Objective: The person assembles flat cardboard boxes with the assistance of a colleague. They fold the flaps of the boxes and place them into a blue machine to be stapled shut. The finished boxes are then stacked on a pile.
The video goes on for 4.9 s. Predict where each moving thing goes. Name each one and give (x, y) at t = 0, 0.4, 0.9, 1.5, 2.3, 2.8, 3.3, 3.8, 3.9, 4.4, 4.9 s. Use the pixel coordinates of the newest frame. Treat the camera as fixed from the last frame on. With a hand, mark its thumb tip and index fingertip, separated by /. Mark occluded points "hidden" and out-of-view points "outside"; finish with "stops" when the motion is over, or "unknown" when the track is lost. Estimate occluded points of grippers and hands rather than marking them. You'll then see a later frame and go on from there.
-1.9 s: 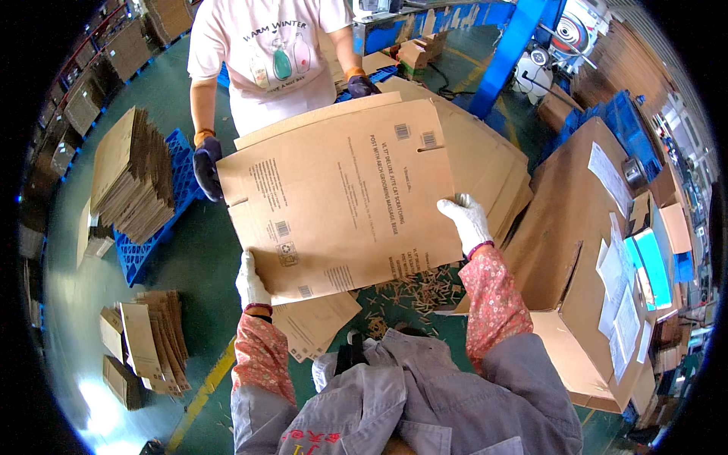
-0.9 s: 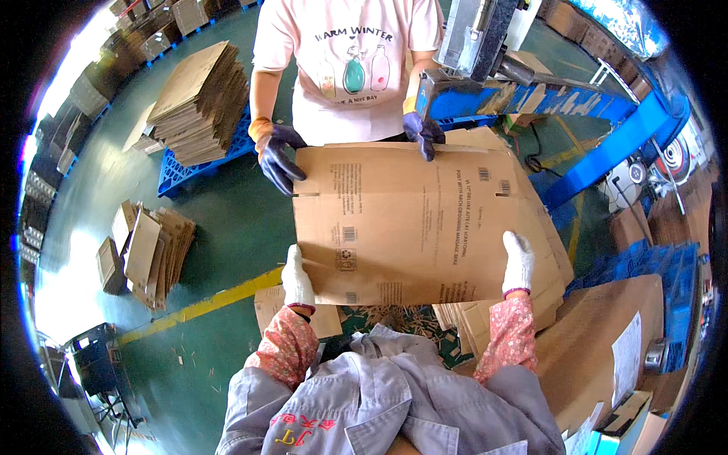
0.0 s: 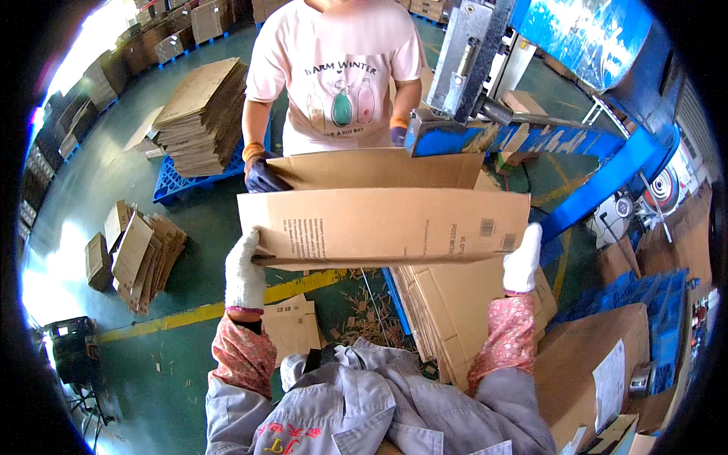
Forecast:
printed brown cardboard box: (384, 215) (356, 196) (348, 205) (342, 232) (357, 258) (365, 258) (400, 274) (356, 226) (354, 218) (383, 190) (416, 170)
left hand: (250, 236)/(259, 233) (235, 234)/(242, 231) (231, 265)/(241, 260) (241, 287)/(251, 284) (263, 302)/(270, 297) (277, 316)/(281, 307) (314, 346)/(320, 344) (243, 283)/(250, 274) (233, 273)/(242, 265) (258, 246)/(277, 247) (296, 206)/(310, 208)
right hand: (517, 230)/(514, 221) (490, 170)/(483, 167) (480, 179)/(472, 178) (464, 219)/(460, 218) (480, 264)/(482, 255) (495, 252)/(483, 257) (528, 247)/(518, 251) (483, 193)/(475, 197) (485, 190)/(476, 191) (515, 188)/(523, 170) (553, 156)/(540, 160)

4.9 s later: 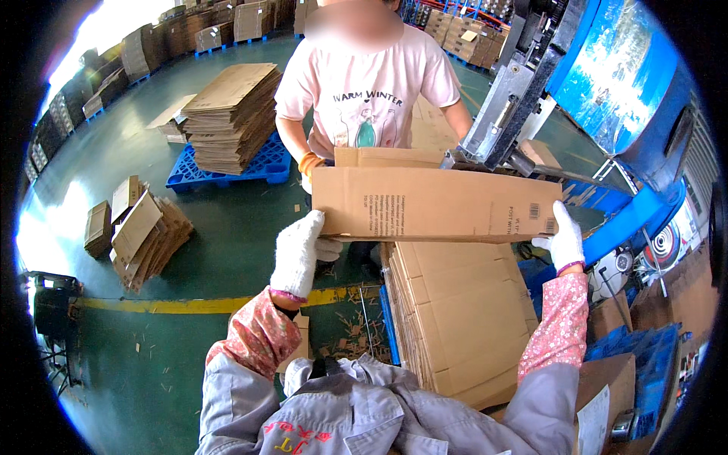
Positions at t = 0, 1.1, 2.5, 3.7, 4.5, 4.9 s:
printed brown cardboard box: (435, 200) (484, 200) (484, 199) (484, 199) (424, 199) (387, 209)
left hand: (317, 214)/(328, 219) (398, 198)/(402, 214) (315, 243)/(323, 240) (352, 265)/(362, 266) (272, 225)/(279, 211) (264, 240)/(268, 224)
right hand: (561, 203)/(548, 205) (591, 198)/(584, 201) (570, 212)/(563, 227) (585, 219)/(564, 222) (548, 212)/(527, 204) (497, 212)/(492, 205)

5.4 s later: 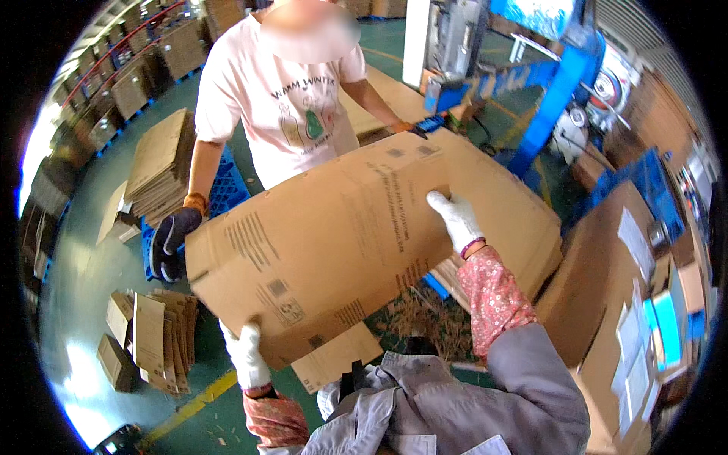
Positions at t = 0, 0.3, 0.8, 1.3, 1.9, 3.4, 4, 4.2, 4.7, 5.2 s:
printed brown cardboard box: (330, 245) (375, 322) (419, 431) outside (542, 437) hidden hidden hidden hidden hidden
printed brown cardboard box: (500, 210) (500, 210) (500, 210) (500, 210) hidden (430, 172) (504, 129) (492, 128) (439, 130) (442, 129)
left hand: (244, 330)/(235, 305) (273, 325)/(289, 311) (416, 377)/(421, 374) (494, 402)/(498, 387) (429, 405)/(419, 392) (429, 277)/(427, 261) (473, 219)/(466, 207) (438, 163)/(431, 158) (411, 208)/(390, 194) (426, 231)/(421, 224)
right hand: (434, 202)/(433, 197) (462, 327)/(463, 318) outside outside (532, 437)/(530, 440) (459, 266)/(452, 271) (567, 137)/(566, 130) (536, 94)/(534, 95) (484, 66)/(496, 67) (492, 69)/(508, 65)

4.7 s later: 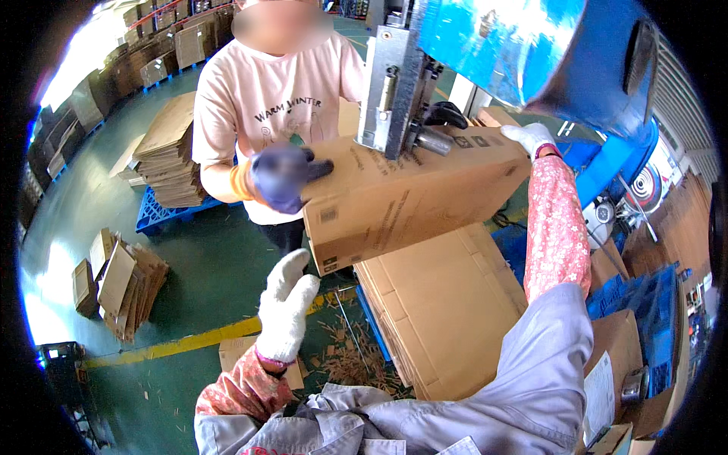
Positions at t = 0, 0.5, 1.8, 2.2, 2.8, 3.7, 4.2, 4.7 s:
printed brown cardboard box: (415, 193) (413, 194) (421, 189) (421, 189) (367, 197) (176, 342) (192, 354) (286, 372)
left hand: (312, 283)/(303, 256) (326, 310)/(331, 299) (307, 297)/(309, 286) (303, 286)/(305, 279) (242, 250)/(241, 243) (162, 363)/(161, 340) (173, 388)/(159, 375) (250, 407)/(241, 398)
right hand: (505, 128)/(521, 134) (512, 134)/(536, 135) (536, 168)/(526, 180) (543, 169)/(530, 178) (508, 179)/(491, 177) (328, 261)/(342, 246) (311, 341)/(328, 332) (395, 403)/(395, 409)

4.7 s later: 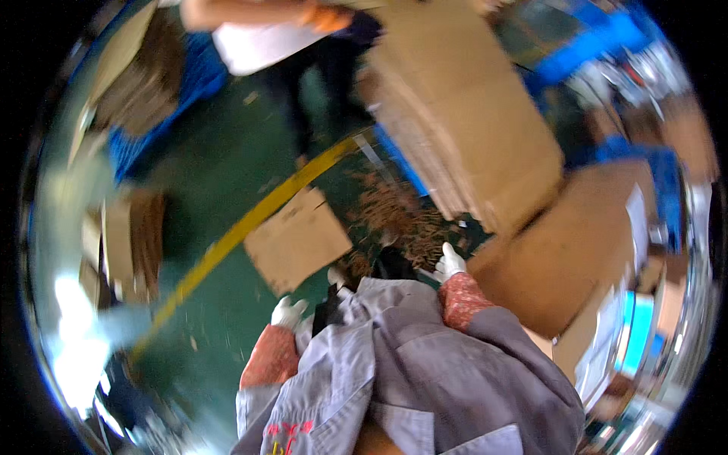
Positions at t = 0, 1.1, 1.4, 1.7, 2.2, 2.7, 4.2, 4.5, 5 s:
printed brown cardboard box: (466, 102) (392, 68) (470, 46) (467, 22) (418, 13) (417, 16) (465, 14) (465, 14) (402, 20)
left hand: (307, 299)/(293, 294) (423, 159)/(434, 138) (453, 76)/(437, 61) (416, 23)/(408, 23) (353, 114)/(339, 91) (375, 143)/(372, 131) (375, 98)/(309, 78) (371, 99)/(316, 85) (347, 144)/(278, 98)
right hand: (445, 241)/(443, 248) (431, 155)/(420, 156) (579, 80)/(577, 74) outside/(561, 1) outside outside (579, 1)/outside (575, 9)/(546, 6) (546, 13)/(506, 7)

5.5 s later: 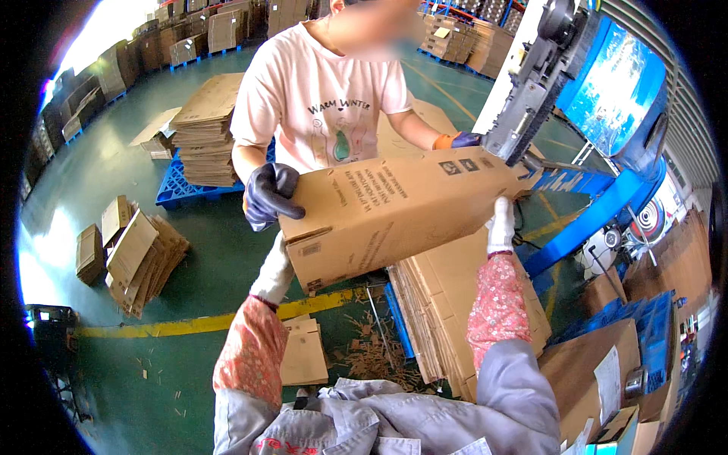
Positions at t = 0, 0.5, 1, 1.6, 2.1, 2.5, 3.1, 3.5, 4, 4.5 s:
printed brown cardboard box: (398, 216) (286, 271) (275, 341) (286, 324) (286, 324) (286, 324) (286, 324) (286, 324) (286, 324) hidden
flat brown cardboard sheet: (455, 290) (455, 290) (455, 290) (455, 290) (455, 290) (476, 268) (488, 275) (524, 268) (503, 266) (501, 285)
left hand: (282, 243)/(291, 229) (188, 315)/(184, 286) (213, 397)/(189, 374) (271, 353)/(268, 342) (303, 316)/(300, 304) (439, 342)/(453, 314) (408, 338)/(417, 310) (474, 314)/(491, 303) (429, 290)/(430, 269) (396, 314)/(399, 300)
right hand: (497, 198)/(496, 189) (393, 231)/(391, 224) (356, 335)/(376, 324) (432, 386)/(425, 395) (461, 368)/(460, 383) (454, 369)/(456, 383) (465, 355)/(458, 358) (494, 321)/(482, 324) (594, 290)/(595, 277) (622, 293)/(617, 287)

